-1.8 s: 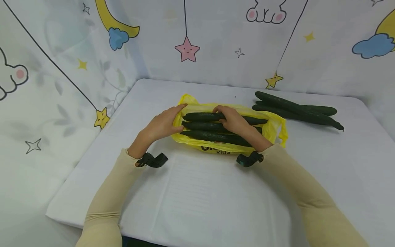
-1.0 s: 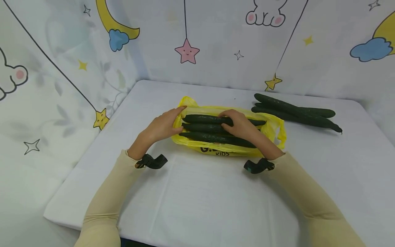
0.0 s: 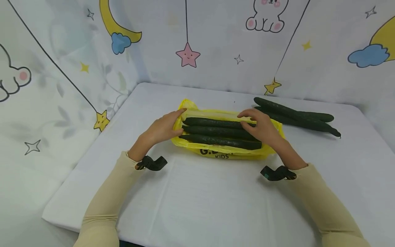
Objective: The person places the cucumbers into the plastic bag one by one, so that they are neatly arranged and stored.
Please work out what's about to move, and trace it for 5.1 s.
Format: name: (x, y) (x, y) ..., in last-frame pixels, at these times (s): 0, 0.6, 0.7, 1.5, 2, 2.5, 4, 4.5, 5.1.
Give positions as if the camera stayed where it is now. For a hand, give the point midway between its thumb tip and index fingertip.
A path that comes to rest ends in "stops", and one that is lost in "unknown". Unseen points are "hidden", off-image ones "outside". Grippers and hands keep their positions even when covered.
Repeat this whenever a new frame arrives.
dark green cucumber: (297, 116) (297, 116) (297, 116) (297, 116) (297, 116) (298, 115) (295, 111) (289, 107) (268, 112)
right hand: (242, 121) (262, 114) (265, 113) (287, 112) (293, 112) (296, 114) (294, 110) (288, 104) (268, 112)

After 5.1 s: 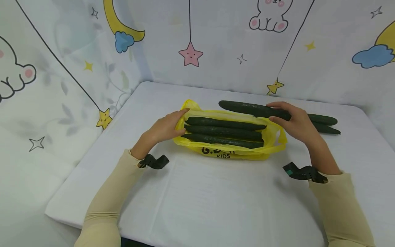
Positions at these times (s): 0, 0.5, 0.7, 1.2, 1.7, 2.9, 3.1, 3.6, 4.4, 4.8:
dark green cucumber: (270, 113) (251, 123) (240, 126) (226, 133) stops
right hand: (271, 112) (251, 123) (239, 125) (220, 132) (217, 133) (231, 135) (236, 135) (249, 130) (278, 114) (288, 117)

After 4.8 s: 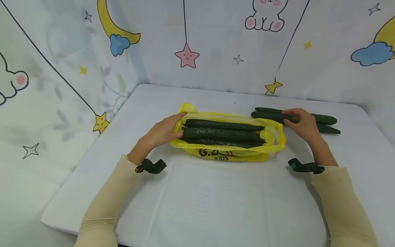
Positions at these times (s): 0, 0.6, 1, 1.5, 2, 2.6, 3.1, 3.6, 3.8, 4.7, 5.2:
dark green cucumber: (296, 121) (296, 122) (296, 124) (298, 127) (300, 122) (300, 115) (292, 115) (275, 121) (268, 125) (241, 125) (232, 124)
right hand: (286, 117) (289, 121) (292, 124) (294, 128) (295, 123) (296, 115) (287, 115) (271, 121) (263, 124) (237, 124) (228, 124)

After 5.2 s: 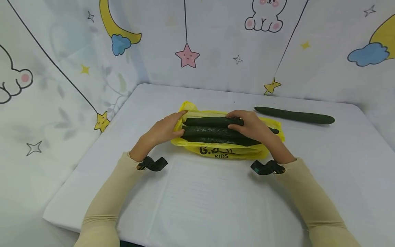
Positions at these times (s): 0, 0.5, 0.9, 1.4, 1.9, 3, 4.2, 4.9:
right hand: (228, 123) (221, 123) (223, 123) (224, 123) (231, 124) (263, 116) (297, 117) (296, 120)

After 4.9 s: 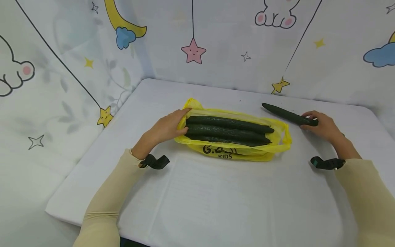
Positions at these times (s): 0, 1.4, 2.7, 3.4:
dark green cucumber: (302, 120) (273, 112) (232, 125) (232, 125)
right hand: (305, 121) (275, 114) (235, 125) (242, 126)

